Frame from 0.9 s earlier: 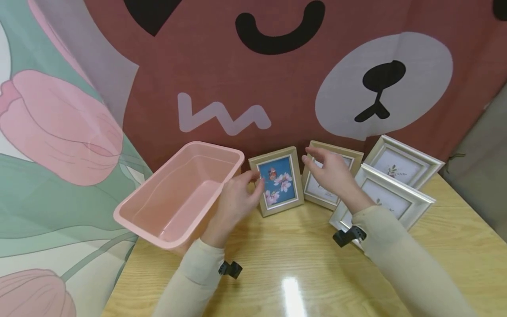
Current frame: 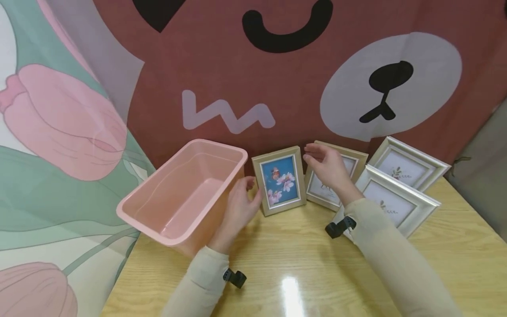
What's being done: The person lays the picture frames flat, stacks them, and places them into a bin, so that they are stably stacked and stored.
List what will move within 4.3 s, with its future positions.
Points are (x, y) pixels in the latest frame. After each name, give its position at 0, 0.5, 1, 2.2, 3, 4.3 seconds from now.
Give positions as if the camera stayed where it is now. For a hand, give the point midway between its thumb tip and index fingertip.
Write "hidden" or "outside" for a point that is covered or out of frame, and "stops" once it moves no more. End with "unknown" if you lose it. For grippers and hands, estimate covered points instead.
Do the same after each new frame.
left hand: (259, 185) (259, 191) (263, 194) (263, 197) (260, 198) (266, 196)

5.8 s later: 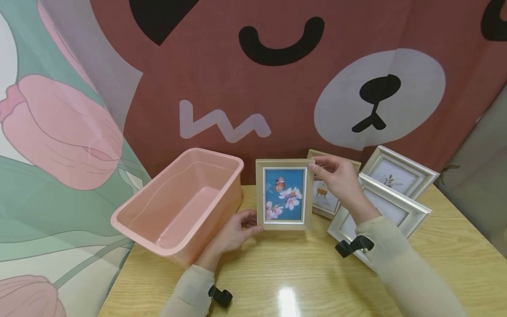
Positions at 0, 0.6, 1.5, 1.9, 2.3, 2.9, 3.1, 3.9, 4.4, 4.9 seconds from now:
wooden picture frame with blue flower picture: (284, 195) (285, 194) (284, 194) (284, 195) (285, 196) (286, 199) (287, 200) (286, 202) (286, 204) (287, 206)
left hand: (265, 224) (261, 223) (255, 220) (254, 220) (253, 219) (251, 218) (251, 218) (248, 214) stops
right hand: (313, 162) (315, 163) (319, 166) (320, 169) (323, 173) (326, 180) (328, 181) (330, 190) (331, 196) (332, 200)

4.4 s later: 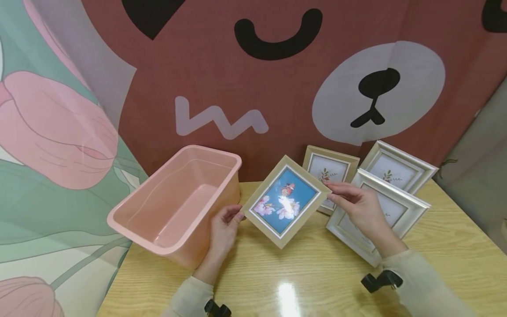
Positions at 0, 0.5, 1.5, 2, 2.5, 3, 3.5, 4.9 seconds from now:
wooden picture frame with blue flower picture: (284, 201) (286, 203) (284, 206) (284, 210) (284, 214) (283, 218) (284, 221) (286, 229)
right hand: (330, 192) (332, 197) (331, 208) (331, 217) (330, 223) (329, 230) (328, 236) (326, 251)

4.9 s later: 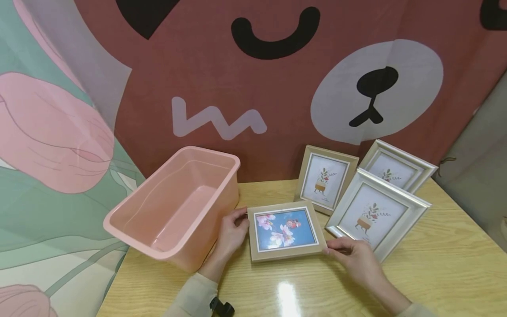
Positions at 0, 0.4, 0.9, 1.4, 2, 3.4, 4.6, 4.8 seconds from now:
left hand: (251, 215) (252, 216) (252, 219) (254, 220) (253, 218) (270, 214) (299, 215) (304, 214)
right hand: (326, 252) (325, 254) (325, 255) (326, 254) (327, 254) (357, 228) (387, 216) (391, 216)

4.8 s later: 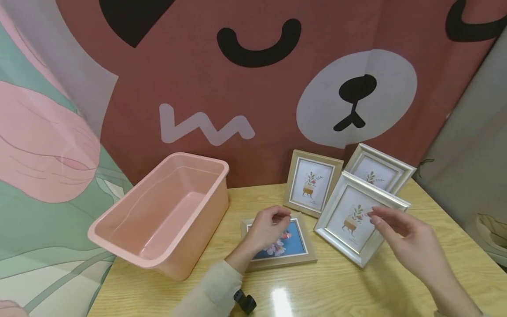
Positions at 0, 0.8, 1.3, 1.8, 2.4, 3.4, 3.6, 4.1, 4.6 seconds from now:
left hand: (293, 217) (314, 216) (321, 217) (324, 215) (326, 215) (328, 212) (328, 211) (324, 215) (319, 215)
right hand: (374, 215) (398, 216) (411, 215) (416, 213) (406, 209) (415, 203) (418, 202) (420, 196) (411, 191)

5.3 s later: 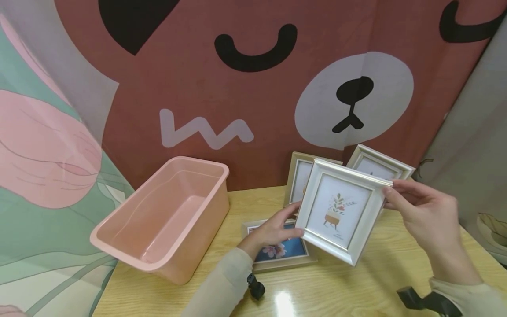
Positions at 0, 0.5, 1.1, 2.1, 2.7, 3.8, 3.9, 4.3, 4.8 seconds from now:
silver picture frame with plant print: (340, 210) (329, 212) (317, 212) (300, 215) (295, 217) stops
left hand: (308, 216) (301, 218) (292, 218) (278, 222) (273, 225) (269, 238) (269, 238) (264, 235) (261, 234)
right hand: (388, 188) (375, 186) (360, 185) (338, 186) (331, 186) stops

